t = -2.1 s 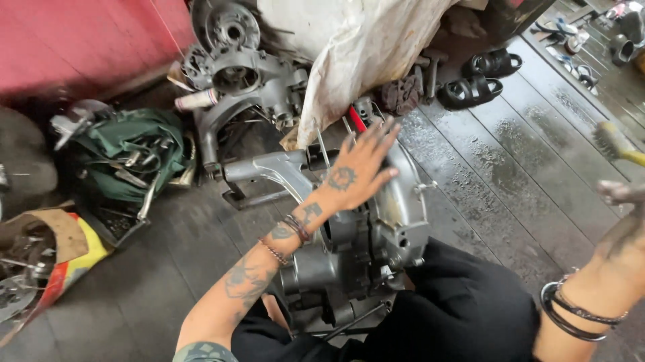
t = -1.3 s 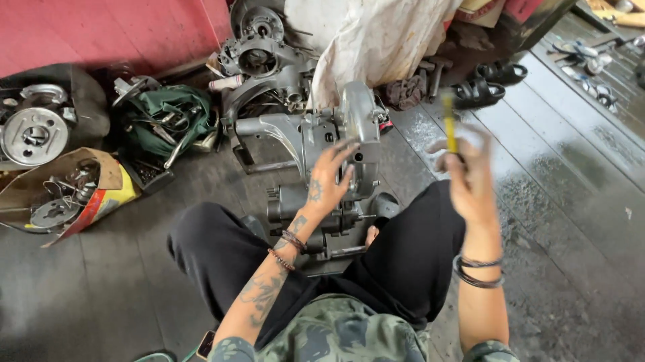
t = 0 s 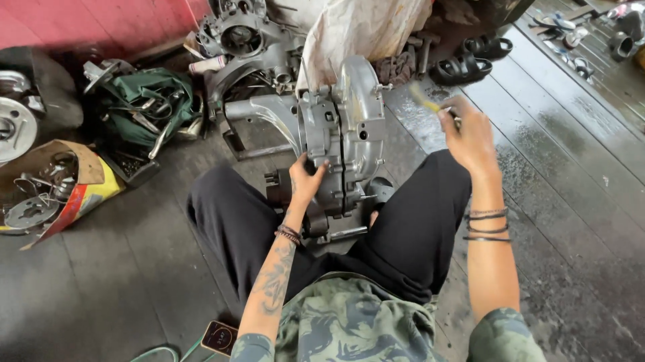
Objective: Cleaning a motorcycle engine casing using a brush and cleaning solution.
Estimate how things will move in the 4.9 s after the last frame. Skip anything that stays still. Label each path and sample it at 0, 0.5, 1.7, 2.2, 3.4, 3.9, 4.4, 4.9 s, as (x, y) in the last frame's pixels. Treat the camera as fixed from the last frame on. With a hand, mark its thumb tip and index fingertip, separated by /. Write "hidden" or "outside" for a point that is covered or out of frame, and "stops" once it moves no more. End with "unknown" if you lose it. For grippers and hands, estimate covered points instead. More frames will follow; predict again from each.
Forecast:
yellow-handled wire brush: (433, 107) (398, 139) (349, 168) (351, 124) (354, 130) (350, 127) (350, 121) (352, 127)
grey motorcycle engine casing: (331, 143) (335, 142) (337, 122) stops
left hand: (327, 162)/(310, 156) (324, 149)/(314, 151) (351, 176)/(342, 151) (354, 112)/(344, 88) (354, 114)/(350, 89) (351, 110)/(349, 86) (350, 101)/(347, 78) (352, 107)/(349, 87)
right hand: (443, 114)/(441, 109) (380, 149)/(387, 150) (355, 187)/(349, 175) (379, 149)/(380, 131) (380, 123)/(380, 128) (383, 126)/(382, 133) stops

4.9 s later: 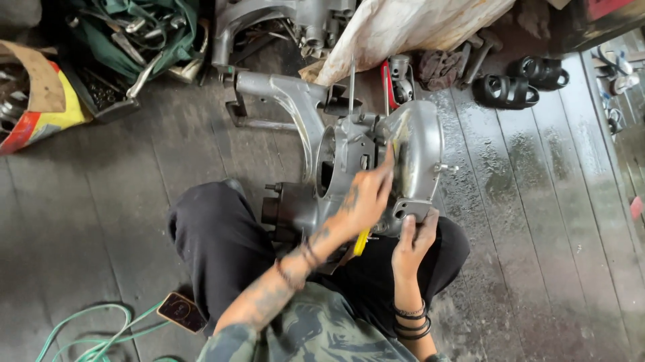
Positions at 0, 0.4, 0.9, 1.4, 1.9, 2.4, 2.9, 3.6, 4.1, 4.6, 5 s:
yellow-handled wire brush: (379, 198) (378, 191) (377, 215) (380, 188) (377, 191) (380, 188) (381, 210) (382, 199) (379, 172) (373, 206) (375, 209)
left hand: (389, 175)/(395, 144) (385, 170)/(389, 134) (388, 193)/(390, 156) (392, 160)/(396, 144) (386, 167)/(395, 139) (391, 160)/(393, 135) (393, 189)/(395, 161) (400, 174)/(403, 150) (395, 143)/(396, 103) (385, 189)/(390, 152) (395, 185)/(397, 189)
right hand: (411, 214)/(407, 216) (407, 212)/(405, 216) (406, 210)/(405, 218) (405, 214)/(404, 217) (404, 211)/(402, 216) (405, 213)/(402, 216) (409, 212)/(402, 221) (409, 212)/(403, 219) (405, 214)/(413, 204) stops

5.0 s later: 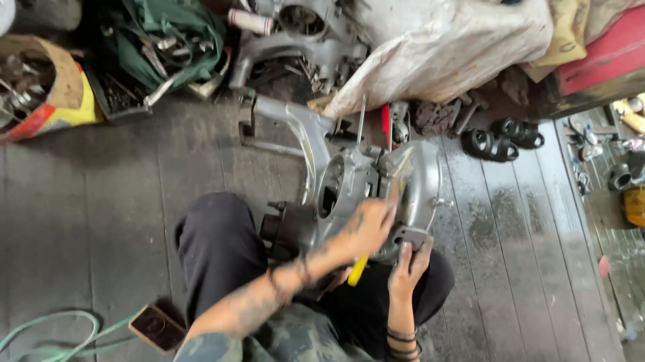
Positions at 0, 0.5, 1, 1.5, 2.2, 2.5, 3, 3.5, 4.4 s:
yellow-handled wire brush: (377, 231) (378, 236) (376, 240) (385, 223) (375, 233) (374, 209) (363, 243) (420, 207) (457, 224)
grey motorcycle engine casing: (363, 196) (362, 194) (362, 192) (358, 193) (358, 191) (359, 191) (362, 189) (367, 199) (365, 183)
left hand: (397, 210)/(398, 215) (397, 216)/(405, 191) (391, 220)/(401, 192) (402, 202)/(414, 174) (395, 217)/(407, 187) (389, 195)/(402, 163) (377, 228)/(392, 207) (426, 192)/(427, 151) (374, 160)/(369, 140)
right hand: (406, 241)/(412, 232) (405, 239)/(401, 235) (403, 235)/(400, 232) (402, 240)/(403, 229) (401, 237)/(401, 227) (400, 233)/(396, 235) (406, 238)/(410, 227) (398, 265)/(431, 243) (480, 215)/(461, 218)

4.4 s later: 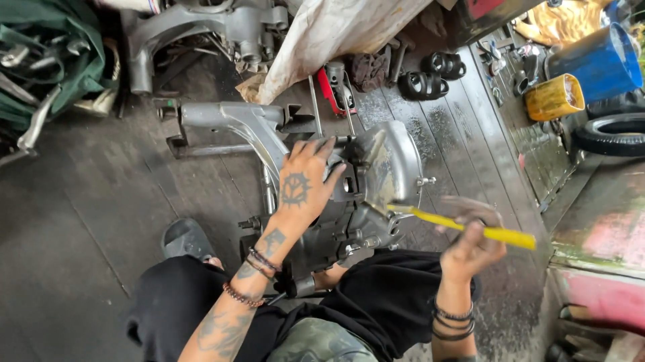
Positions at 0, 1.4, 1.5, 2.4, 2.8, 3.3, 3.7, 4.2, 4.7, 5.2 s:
yellow-handled wire brush: (453, 223) (455, 153) (419, 164) (410, 142) (479, 113) (419, 123) (416, 105) (423, 101) (423, 89) (430, 85)
left hand: (345, 160)/(334, 136) (339, 210)/(340, 151) stops
right hand: (479, 214)/(454, 213) (454, 129)/(440, 143) (403, 158)/(406, 160) (390, 141)/(392, 141) (480, 96)/(463, 116) (404, 111)/(403, 128) (403, 96)/(405, 111) (410, 91)/(411, 102) (421, 71)/(424, 76) (424, 63)/(428, 64)

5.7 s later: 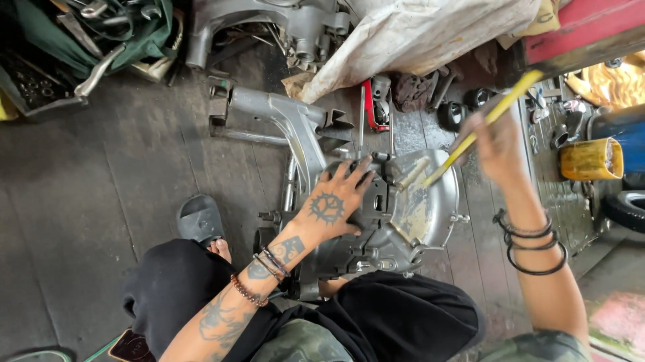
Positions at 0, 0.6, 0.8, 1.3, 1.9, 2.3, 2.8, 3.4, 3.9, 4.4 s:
yellow-handled wire brush: (480, 127) (458, 144) (456, 145) (470, 137) (454, 144) (458, 131) (448, 141) (436, 154) (436, 152) (433, 145)
right hand: (482, 109)/(472, 115) (449, 128)/(443, 143) (446, 140)/(445, 147) (465, 122)/(455, 136) (451, 129)/(443, 134) (456, 109)/(449, 114) (446, 128)/(440, 131) (428, 146)/(425, 150) (429, 141)/(425, 141) (421, 143)/(423, 136)

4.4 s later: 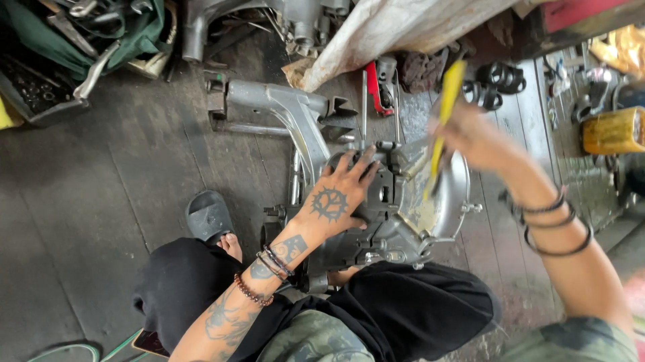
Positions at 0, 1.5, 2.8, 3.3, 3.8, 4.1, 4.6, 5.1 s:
yellow-handled wire brush: (442, 131) (460, 113) (442, 271) (445, 273) (466, 239) (467, 213) (476, 229) (428, 258)
grey motorcycle engine casing: (373, 201) (370, 201) (370, 211) (369, 209) (369, 195) (365, 183) (360, 198) (362, 180)
left hand: (361, 225)/(376, 163) (357, 224)/(374, 161) (306, 116)/(290, 93) (307, 114)/(286, 91) (279, 115)/(249, 98) (253, 149)/(219, 123) (220, 195)/(204, 160) (230, 159)/(202, 122)
right hand: (429, 129)/(432, 121) (446, 102)/(449, 103) (436, 272)/(436, 264) (442, 273)/(441, 267) (464, 243)/(454, 236) (468, 217)/(453, 213) (469, 234)/(457, 231) (421, 255)/(418, 245)

